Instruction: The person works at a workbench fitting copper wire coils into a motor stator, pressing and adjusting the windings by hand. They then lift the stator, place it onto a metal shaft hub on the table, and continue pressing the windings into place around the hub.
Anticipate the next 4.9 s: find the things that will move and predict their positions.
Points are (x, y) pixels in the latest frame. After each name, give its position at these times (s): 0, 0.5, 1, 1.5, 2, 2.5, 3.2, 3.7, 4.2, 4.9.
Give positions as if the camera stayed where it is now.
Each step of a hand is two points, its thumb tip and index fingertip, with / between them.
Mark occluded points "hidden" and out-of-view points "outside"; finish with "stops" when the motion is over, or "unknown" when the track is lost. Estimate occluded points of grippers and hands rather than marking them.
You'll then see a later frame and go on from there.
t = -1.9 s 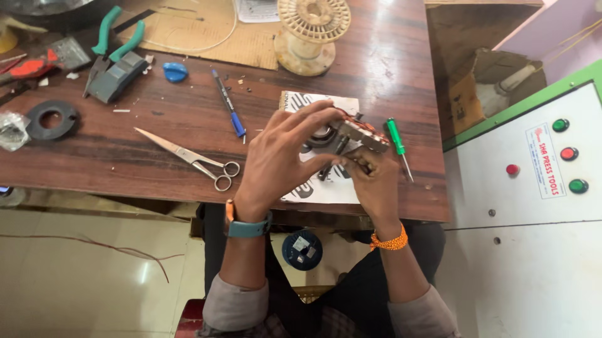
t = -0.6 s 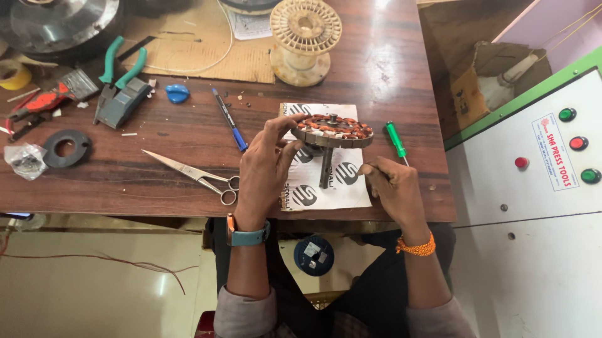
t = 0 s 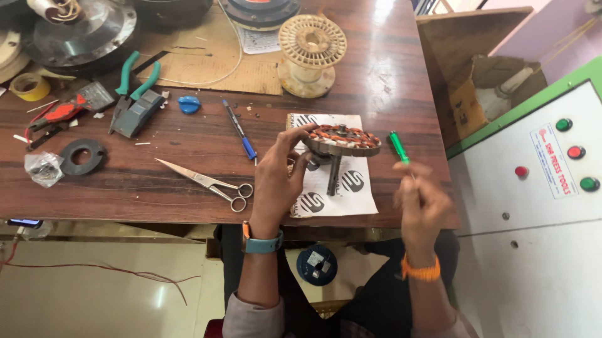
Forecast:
copper-wound motor stator with shaft: (341, 140) (329, 139) (360, 141) (357, 131) (344, 130) (338, 126) (331, 129) (331, 131) (341, 139) (340, 135)
left hand: (312, 153)/(305, 126) (296, 152)/(292, 129) (363, 164)/(363, 135) (354, 147)/(357, 127) (345, 135)/(309, 75) (338, 124)/(330, 82) (320, 127)/(312, 95) (332, 156)/(336, 117) (341, 156)/(344, 123) (341, 157)/(343, 125)
right hand: (402, 178)/(394, 191) (364, 180)/(358, 193) (366, 173)/(365, 161) (395, 162)/(384, 163) (367, 107)/(348, 99) (381, 125)/(371, 130) (318, 192)/(315, 199) (357, 210)/(353, 215) (380, 176)/(372, 164) (370, 176)/(365, 175)

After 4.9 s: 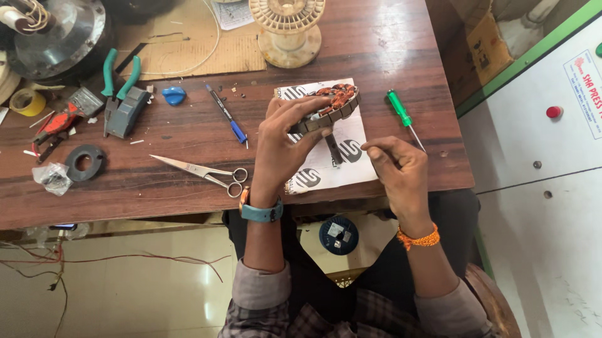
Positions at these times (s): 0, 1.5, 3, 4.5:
copper-wound motor stator with shaft: (325, 108) (343, 115) (315, 116) (327, 117)
left hand: (331, 132)/(327, 96) (326, 130)/(337, 103) (332, 134)/(305, 95) (335, 132)/(323, 106)
right hand: (368, 148)/(363, 147) (369, 149)/(367, 149) (327, 86)/(330, 84) (374, 116)/(380, 117)

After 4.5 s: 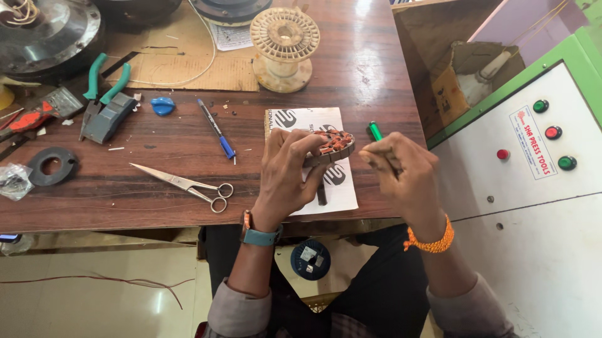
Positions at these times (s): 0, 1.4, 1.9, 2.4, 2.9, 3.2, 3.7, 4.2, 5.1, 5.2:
copper-wound motor stator with shaft: (323, 147) (315, 148) (315, 146) (308, 144) (320, 145) (315, 144) (300, 144) (304, 146) (310, 144) (312, 144)
left hand: (329, 162)/(321, 138) (327, 168)/(318, 126) (323, 162)/(317, 141) (328, 161)/(316, 135) (327, 161)/(321, 143) (325, 162)/(316, 137) (299, 144)/(267, 89) (292, 150)/(280, 111) (316, 165)/(304, 127) (318, 164)/(307, 130)
right hand: (367, 151)/(372, 152) (345, 182)/(349, 185) (338, 130)/(345, 127) (355, 179)/(354, 176) (372, 149)/(367, 146) (343, 121)/(341, 119) (310, 130)/(317, 127) (306, 178)/(311, 183) (331, 175)/(335, 176) (343, 172)/(345, 170)

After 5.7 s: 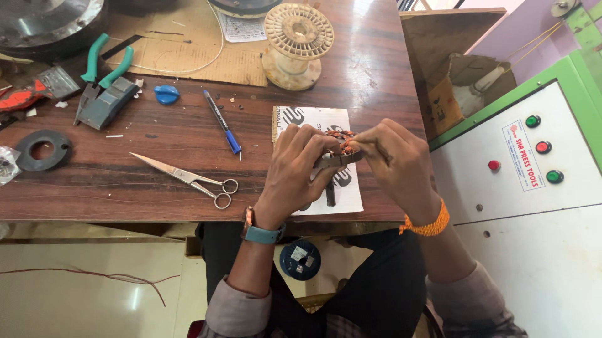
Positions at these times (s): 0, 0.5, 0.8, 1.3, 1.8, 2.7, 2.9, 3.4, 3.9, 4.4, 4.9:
copper-wound motor stator with shaft: (333, 150) (322, 149) (324, 150) (330, 152) (327, 151) (326, 150) (333, 153) (335, 153) (321, 150) (326, 149) (335, 149)
left hand: (340, 168)/(334, 141) (326, 149)/(295, 92) (315, 157)/(293, 99) (339, 172)/(329, 131) (335, 167)/(329, 140) (326, 165)/(313, 116) (340, 176)/(333, 132) (342, 172)/(339, 148) (321, 149)/(286, 93) (326, 165)/(316, 116) (337, 167)/(339, 137)
right hand: (353, 141)/(360, 137) (328, 139)/(341, 136) (323, 177)/(329, 179) (365, 182)/(367, 182) (343, 136)/(352, 135) (329, 185)/(339, 189) (362, 185)/(367, 187) (363, 144)/(373, 142) (322, 131)/(337, 129) (336, 181)/(343, 187) (383, 161)/(385, 158)

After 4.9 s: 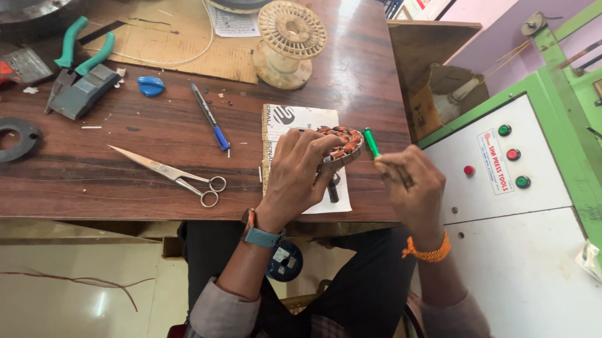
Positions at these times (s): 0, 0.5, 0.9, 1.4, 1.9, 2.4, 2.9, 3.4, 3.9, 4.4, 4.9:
left hand: (332, 167)/(338, 136) (327, 168)/(301, 104) (319, 155)/(290, 92) (342, 168)/(342, 128) (337, 166)/(314, 115) (328, 156)/(302, 99) (348, 165)/(351, 131) (334, 164)/(338, 141) (337, 163)/(337, 146) (340, 160)/(324, 130) (332, 146)/(298, 93)
right hand: (378, 162)/(381, 159) (333, 118)/(337, 115) (328, 169)/(337, 170) (365, 171)/(374, 173) (339, 125)/(350, 121) (335, 170)/(343, 171) (373, 173)/(377, 176) (354, 146)/(361, 141) (356, 146)/(364, 141) (335, 122)/(344, 119) (337, 135)/(348, 131)

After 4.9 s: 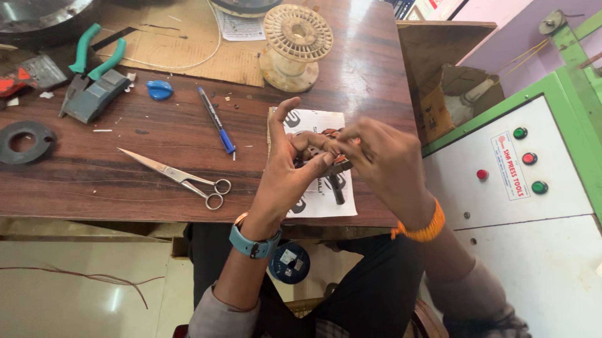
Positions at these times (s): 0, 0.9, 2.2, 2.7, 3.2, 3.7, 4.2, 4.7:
copper-wound motor stator with shaft: (327, 153) (337, 151) (337, 153) (333, 151) (334, 141) (348, 144) (332, 144) (330, 145)
left hand: (331, 154)/(297, 98) (344, 170)/(346, 145) (343, 174)/(341, 124) (344, 172)/(330, 127) (361, 158)/(341, 124) (359, 168)/(361, 151) (331, 164)/(324, 135) (348, 172)/(335, 142)
right hand: (335, 142)/(347, 138) (372, 160)/(384, 160) (380, 176)/(384, 178) (347, 133)/(358, 130) (390, 183)/(399, 180) (408, 154)/(413, 154) (385, 133)/(385, 127) (387, 181)/(380, 178)

